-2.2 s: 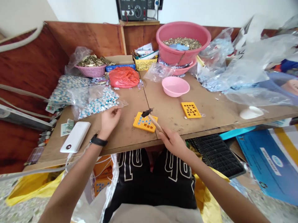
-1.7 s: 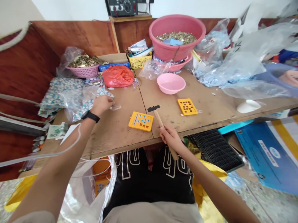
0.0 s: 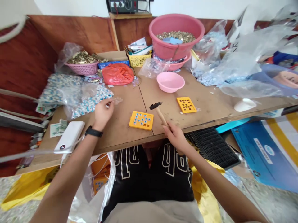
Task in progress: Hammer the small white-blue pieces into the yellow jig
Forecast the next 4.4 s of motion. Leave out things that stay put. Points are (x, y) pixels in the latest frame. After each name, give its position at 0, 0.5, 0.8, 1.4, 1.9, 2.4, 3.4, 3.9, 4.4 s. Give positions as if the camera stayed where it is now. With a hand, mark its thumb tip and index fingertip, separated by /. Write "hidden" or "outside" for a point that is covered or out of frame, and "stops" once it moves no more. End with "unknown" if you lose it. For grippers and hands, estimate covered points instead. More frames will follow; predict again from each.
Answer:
small wooden-handled hammer: (164, 121) (165, 121) (165, 121) (166, 121) (166, 120) (167, 122) (159, 126) (167, 120) (168, 119)
small white-blue piece: hidden hidden hidden (126, 108) (127, 110) (146, 123) hidden hidden hidden
left hand: (113, 103)/(115, 102) (110, 96)/(109, 97) (112, 96)/(110, 97) (125, 108)/(126, 108) (128, 111)/(126, 112) (147, 125)/(146, 127) (125, 114)/(124, 113) (106, 97)/(107, 98) (111, 95)/(108, 98)
right hand: (163, 127)/(162, 127) (163, 123)/(161, 125) (164, 123)/(161, 124) (164, 123)/(162, 125) (164, 123)/(162, 125) (164, 123)/(163, 125) (163, 134)/(164, 134) (165, 122)/(164, 124) (166, 121)/(165, 123)

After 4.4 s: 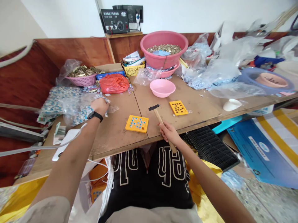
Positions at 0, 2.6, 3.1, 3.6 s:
small wooden-handled hammer: (161, 122) (162, 123) (163, 122) (155, 111)
yellow jig with white-blue pieces: (137, 124) (137, 124) (137, 124) (138, 143)
left hand: (109, 103)/(106, 106) (109, 107)/(109, 108) (125, 119)/(125, 110) (139, 155)/(130, 136)
right hand: (159, 124)/(159, 126) (160, 125)/(160, 127) (161, 125)/(160, 127) (157, 116)/(159, 115)

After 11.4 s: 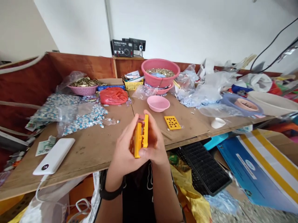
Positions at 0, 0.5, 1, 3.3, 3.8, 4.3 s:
yellow jig with white-blue pieces: (146, 131) (146, 131) (138, 131) (142, 129) (140, 128) (143, 129)
yellow perforated jig plate: (138, 140) (135, 135) (135, 144) (138, 131) (137, 129) (140, 130)
left hand: (156, 156)/(142, 119) (140, 160)/(136, 117) (135, 139)/(141, 121) (148, 138)/(135, 117) (147, 149)/(135, 116) (154, 143)/(138, 115)
right hand: (139, 152)/(145, 112) (142, 146)/(146, 113) (146, 125)/(150, 113) (127, 138)/(140, 115) (129, 139)/(136, 116) unknown

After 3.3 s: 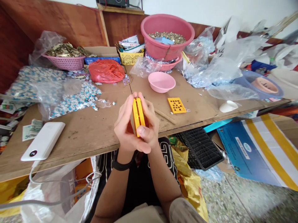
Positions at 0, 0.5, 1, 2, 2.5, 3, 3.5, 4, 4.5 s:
yellow jig with white-blue pieces: (141, 115) (139, 114) (143, 116) (142, 129) (146, 122) (147, 114) (150, 115) (153, 117) (141, 120)
yellow perforated jig plate: (136, 117) (134, 115) (138, 117) (142, 123) (146, 116) (147, 110) (151, 112) (154, 112) (140, 116)
left hand: (149, 128)/(132, 98) (148, 144)/(131, 97) (158, 136)/(135, 95) (136, 127)/(135, 120) (134, 121)/(135, 114) (144, 117)/(142, 112) (150, 121)/(144, 115) (152, 121)/(144, 110) (148, 120)/(145, 112)
right hand: (122, 126)/(139, 95) (123, 127)/(133, 97) unknown

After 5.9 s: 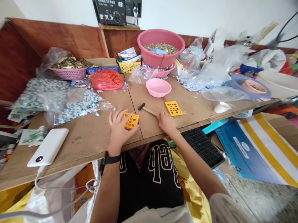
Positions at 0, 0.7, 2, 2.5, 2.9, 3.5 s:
small wooden-handled hammer: (152, 112) (155, 129) (156, 129) (152, 131) (154, 128) (144, 135)
left hand: (135, 125)/(133, 117) (127, 123)/(127, 120) (125, 122)/(121, 121) (118, 122)/(118, 117) (125, 125)/(122, 125) (124, 125)/(118, 125)
right hand: (158, 118)/(160, 117) (161, 139)/(163, 139) (157, 140)/(157, 140) (156, 140)/(157, 140) (156, 139)/(157, 141) (152, 141)/(151, 141)

